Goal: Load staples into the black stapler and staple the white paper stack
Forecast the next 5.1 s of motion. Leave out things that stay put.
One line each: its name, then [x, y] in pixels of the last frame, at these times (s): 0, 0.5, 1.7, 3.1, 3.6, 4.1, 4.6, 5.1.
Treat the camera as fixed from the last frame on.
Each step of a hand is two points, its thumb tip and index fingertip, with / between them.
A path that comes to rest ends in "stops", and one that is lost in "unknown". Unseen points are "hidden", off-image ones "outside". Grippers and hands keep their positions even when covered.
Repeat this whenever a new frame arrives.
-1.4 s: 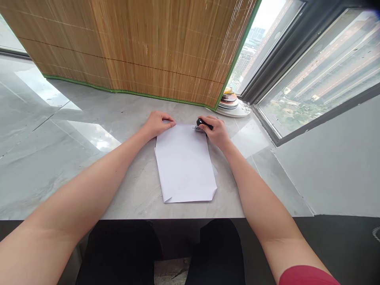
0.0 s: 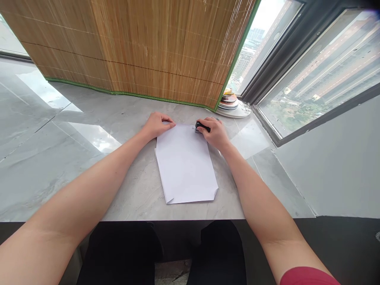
black stapler: [202, 127] [201, 128] [202, 121] [217, 138] stops
white paper stack: [186, 164] [186, 164] [184, 164] [218, 155] [218, 155] [215, 157] [215, 156] [177, 160]
small strip of staples: hidden hidden hidden [217, 120] [217, 120] [211, 124] [210, 124] [179, 119]
left hand: [175, 125]/[175, 126] [175, 126]/[175, 126] [175, 127]/[174, 126] [165, 116]/[168, 120] [165, 117]/[168, 120] [165, 119]/[168, 123] [93, 139]/[87, 129] [81, 142]/[70, 133]
right hand: [199, 127]/[195, 126] [198, 128]/[195, 128] [200, 123]/[199, 111] [251, 114]/[249, 127] [230, 118]/[230, 126] [216, 126]/[213, 123] [212, 126]/[212, 127] [178, 125]/[174, 119]

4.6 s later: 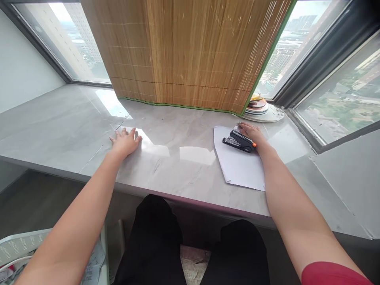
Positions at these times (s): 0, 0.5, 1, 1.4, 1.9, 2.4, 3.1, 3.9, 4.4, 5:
black stapler: [240, 142] [240, 142] [240, 142] [240, 142] [240, 142] [240, 142] [240, 142] [240, 142] [240, 142] [200, 140]
white paper stack: [240, 158] [203, 158] [166, 152] [165, 150] [164, 150] [163, 150] [197, 160] stops
small strip of staples: [236, 127] [207, 123] [176, 118] stops
left hand: [145, 137]/[141, 130] [139, 138]/[132, 132] [139, 138]/[132, 132] stops
right hand: [238, 129]/[238, 130] [206, 128]/[202, 123] [181, 121]/[177, 116] [176, 149]/[176, 140] unknown

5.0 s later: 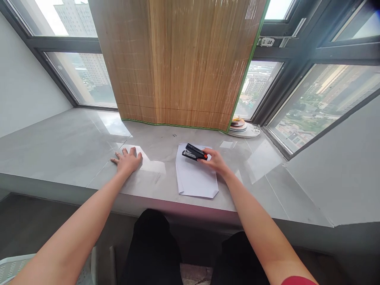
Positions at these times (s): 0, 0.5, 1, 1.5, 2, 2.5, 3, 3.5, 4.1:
black stapler: [195, 153] [196, 157] [196, 156] [195, 157] [195, 157] [195, 158] [195, 158] [196, 159] [188, 160]
left hand: [139, 151]/[134, 148] [140, 151]/[134, 149] [140, 152]/[134, 149] [140, 152]/[134, 149] [140, 152]/[134, 149] [140, 152]/[134, 150] [140, 153]/[134, 150] [166, 153]/[170, 151] [165, 156]/[170, 150]
right hand: [198, 158]/[200, 157] [201, 162]/[201, 159] [204, 164]/[204, 149] [212, 169]/[208, 155] [213, 170]/[208, 157] [211, 162]/[210, 164] [198, 162]/[198, 154] [199, 162]/[199, 157] [198, 163]/[188, 163]

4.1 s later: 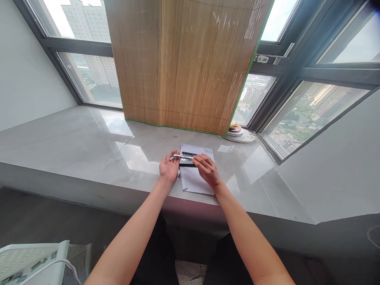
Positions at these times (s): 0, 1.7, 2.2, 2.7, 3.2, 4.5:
black stapler: [189, 159] [195, 158] stops
small strip of staples: hidden hidden [225, 146] [229, 140] [225, 145] [225, 145]
left hand: [167, 155]/[172, 150] [193, 168]/[197, 159] [184, 157]/[174, 165] [195, 165]/[178, 169] [180, 151]/[174, 165] [179, 137]/[182, 138]
right hand: [198, 163]/[190, 162] [192, 165]/[187, 164] [226, 146]/[221, 143] [230, 141]/[228, 140] [244, 144]/[240, 146] [198, 162]/[197, 154]

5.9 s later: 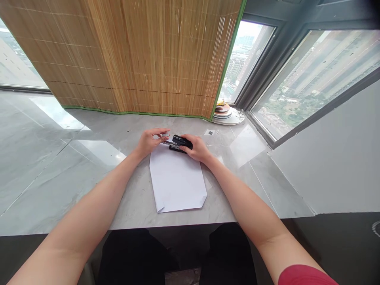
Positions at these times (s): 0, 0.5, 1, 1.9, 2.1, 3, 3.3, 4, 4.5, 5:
black stapler: [181, 144] [181, 144] [181, 144] [182, 148] [179, 152] [201, 133] [200, 136] [192, 139] stops
left hand: [170, 137]/[171, 132] [173, 145]/[173, 143] [173, 145]/[173, 143] [174, 155]/[174, 145] [173, 160]/[175, 147] [167, 141]/[172, 138] [164, 138]/[168, 138] [179, 151]/[184, 146] [179, 153]/[187, 148] [180, 153]/[188, 150]
right hand: [180, 147]/[178, 139] [179, 147]/[178, 139] [181, 146]/[178, 139] [181, 152]/[175, 146] [178, 155]/[171, 152] [202, 135]/[200, 129] [200, 138]/[197, 131] [192, 140]/[184, 132] stops

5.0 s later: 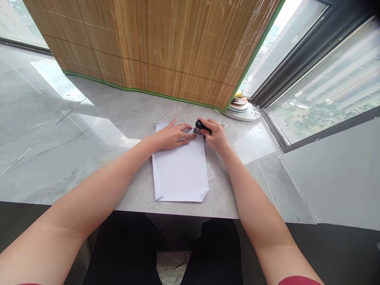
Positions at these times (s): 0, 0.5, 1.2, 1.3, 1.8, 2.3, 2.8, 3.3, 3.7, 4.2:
right hand: [202, 129]/[195, 120] [201, 129]/[194, 121] [200, 129]/[192, 123] [200, 129]/[192, 123] [201, 131]/[193, 128] [203, 129]/[195, 122] [211, 126]/[207, 117] [211, 124]/[207, 117] [211, 124]/[207, 116] [212, 129]/[209, 121]

